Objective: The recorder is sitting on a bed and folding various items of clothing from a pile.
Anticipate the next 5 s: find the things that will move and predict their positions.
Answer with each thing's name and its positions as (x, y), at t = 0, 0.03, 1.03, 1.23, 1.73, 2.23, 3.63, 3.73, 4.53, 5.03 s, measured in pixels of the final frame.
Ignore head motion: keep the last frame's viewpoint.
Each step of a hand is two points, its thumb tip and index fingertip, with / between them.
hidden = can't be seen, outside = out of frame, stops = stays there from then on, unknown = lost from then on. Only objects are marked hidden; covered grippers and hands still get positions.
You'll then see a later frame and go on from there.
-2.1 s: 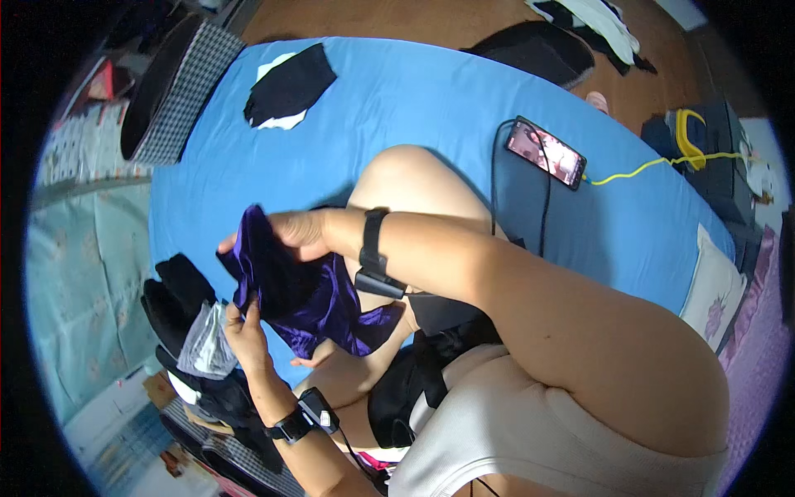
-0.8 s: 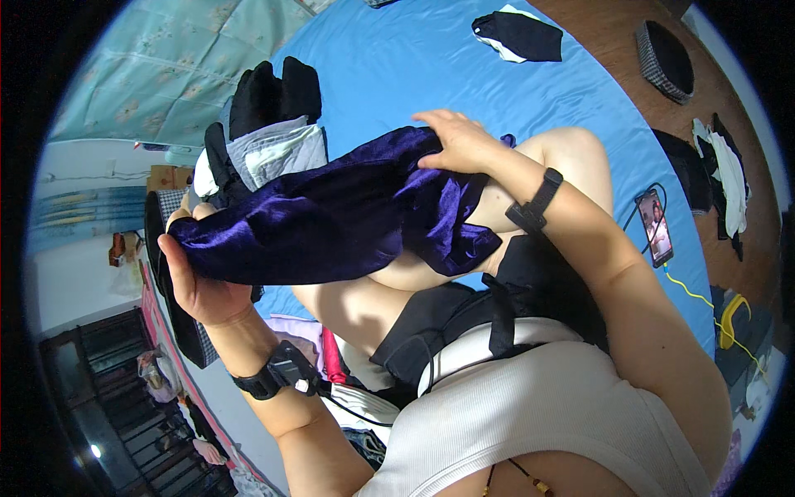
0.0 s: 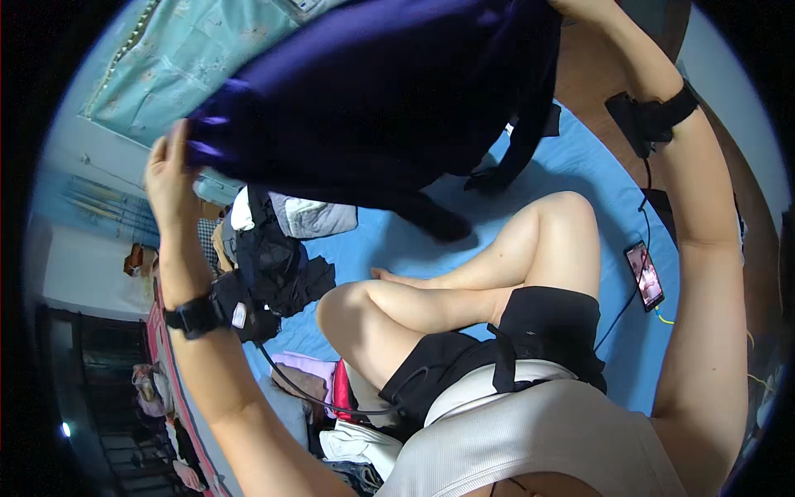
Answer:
purple velvet dress: (385, 106) (385, 105) (419, 181) (436, 188) (427, 193) (425, 196) (431, 190) (443, 183) (438, 165) (437, 163)
left hand: (168, 131)/(177, 136) (184, 128)/(191, 134) (302, 123)/(307, 132) (389, 180)/(389, 185) (467, 247)/(466, 227) (484, 245)/(486, 244) (486, 252)/(486, 242) (494, 239)/(494, 223) (442, 192)/(447, 188) (439, 190)/(447, 179)
right hand: outside outside (440, 38)/(440, 34) (469, 101)/(464, 93) (469, 135)/(451, 132) (433, 115)/(427, 111) (517, 11)/(511, 9) outside (472, 181)/(470, 177) (465, 181)/(464, 168)

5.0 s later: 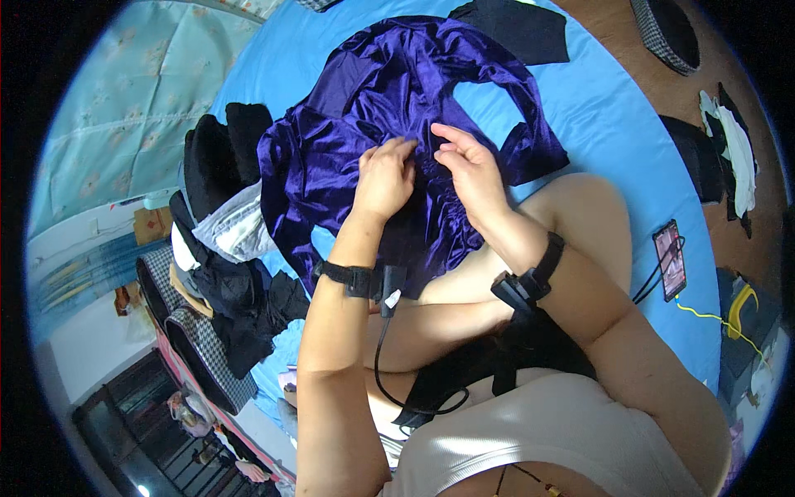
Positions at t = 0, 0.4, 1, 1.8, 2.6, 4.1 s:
purple velvet dress: (391, 130) (388, 118) (390, 139) (394, 151) (395, 152) (390, 147)
left hand: (403, 166)/(410, 146) (436, 163)/(415, 139) (451, 188)/(436, 174) (422, 247)/(410, 224) (386, 147)/(378, 147) (392, 185)/(378, 184)

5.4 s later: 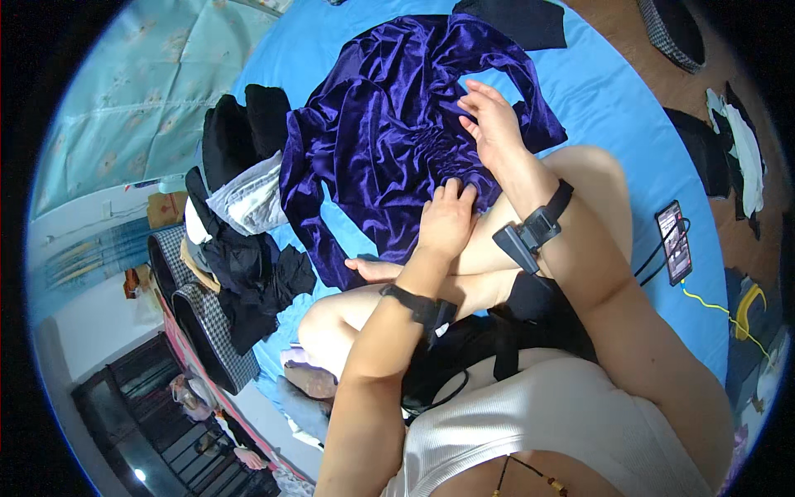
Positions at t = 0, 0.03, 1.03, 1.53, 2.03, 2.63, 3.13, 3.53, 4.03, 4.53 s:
purple velvet dress: (397, 134) (398, 137) (408, 134) (387, 154) (392, 152) (371, 165) (381, 160) (359, 167) (373, 159) (340, 181)
left hand: (474, 213)/(474, 192) (473, 209)/(473, 190) (318, 227)/(318, 222) (250, 215)/(260, 218) (219, 227)/(225, 211) (224, 235)/(226, 221) (220, 233)/(226, 215) (231, 196)/(236, 191) (219, 223)/(225, 215) (224, 224)/(227, 216)
right hand: (464, 99)/(465, 83) (467, 99)/(468, 83) (540, 79)/(536, 75) (588, 7)/outside (636, 27)/(634, 26) outside (337, 94)/(349, 87) (412, 105)/(415, 104) (418, 68)/(424, 66) unknown

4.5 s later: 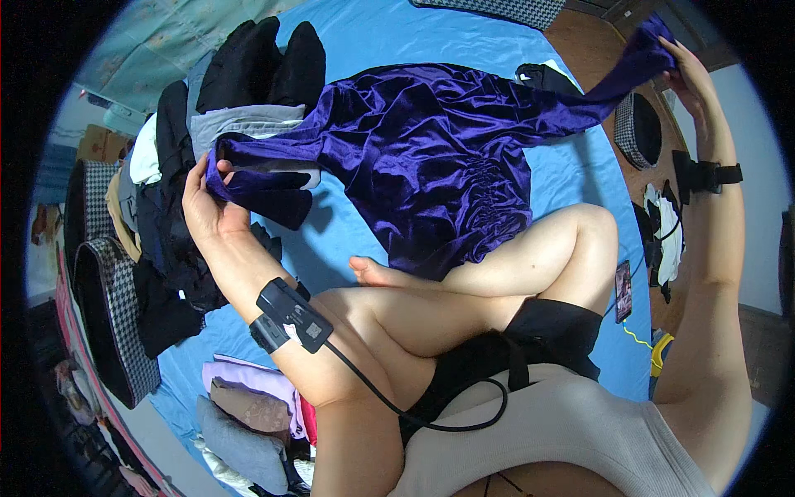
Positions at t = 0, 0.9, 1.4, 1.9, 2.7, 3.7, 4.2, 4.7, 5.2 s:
purple velvet dress: (429, 162) (427, 161) (427, 162) (439, 154) (430, 155) (425, 160) (422, 159) (414, 168) (441, 168)
left hand: (203, 158)/(212, 150) (200, 154)/(214, 147) (350, 171)/(318, 161) (338, 153)/(335, 154) (312, 136)/(312, 141) (276, 217)/(250, 205) (260, 217)/(238, 216) (236, 163)/(231, 155) (366, 77)/(376, 84)
right hand: (662, 37)/(658, 40) (565, 183)/(539, 185) (515, 112)/(512, 103) (512, 95)/(514, 94) (513, 140)/(507, 139) (502, 127)/(507, 135) (504, 125)/(502, 122) (458, 115)/(452, 112) (467, 148)/(455, 146)

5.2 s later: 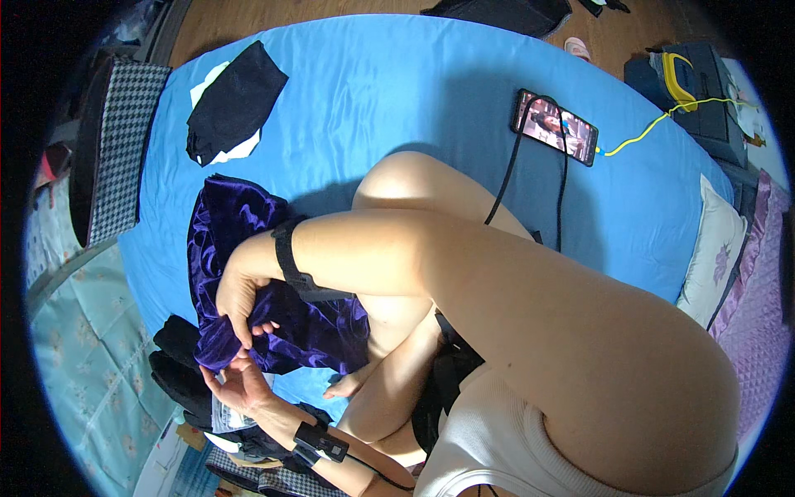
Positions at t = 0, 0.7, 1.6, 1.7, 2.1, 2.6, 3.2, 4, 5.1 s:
purple velvet dress: (280, 304) (268, 303) (272, 285) (274, 285) (275, 284) (272, 288) (277, 289) (256, 274) (276, 291)
left hand: (201, 367)/(205, 347) (233, 381)/(222, 358) unknown
right hand: (251, 352)/(251, 346) (250, 320)/(257, 313) (263, 223)/(242, 219) (263, 213)/(252, 210) (238, 206)/(249, 187) (210, 194)/(218, 186) (189, 219)/(186, 207) (328, 338)/(297, 314) (325, 213)/(317, 215)

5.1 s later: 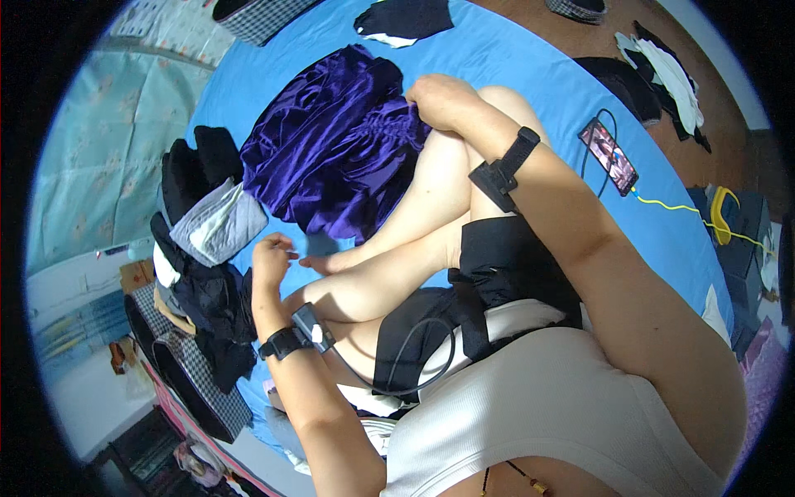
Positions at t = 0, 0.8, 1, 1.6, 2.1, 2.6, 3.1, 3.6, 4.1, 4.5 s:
purple velvet dress: (335, 147) (328, 154) (334, 162) (362, 197) (341, 146) (340, 121) (333, 134) (370, 109) (342, 148) (339, 154)
left hand: (284, 243)/(291, 243) (265, 262)/(262, 278) (264, 309)/(261, 314) (260, 361)/(249, 365) (236, 192)/(245, 199) (293, 208)/(301, 210) (246, 207)/(247, 204) (353, 145)/(343, 134) (331, 176)/(334, 178) (325, 172)/(339, 174)
right hand: (427, 103)/(418, 105) (454, 67)/(447, 65) (484, 71)/(470, 67) (537, 138)/(514, 141) (388, 13)/(388, 20) (332, 124)/(321, 138) (303, 168)/(301, 186) (354, 109)/(376, 99) (360, 139)/(373, 117) (363, 140)/(368, 127)

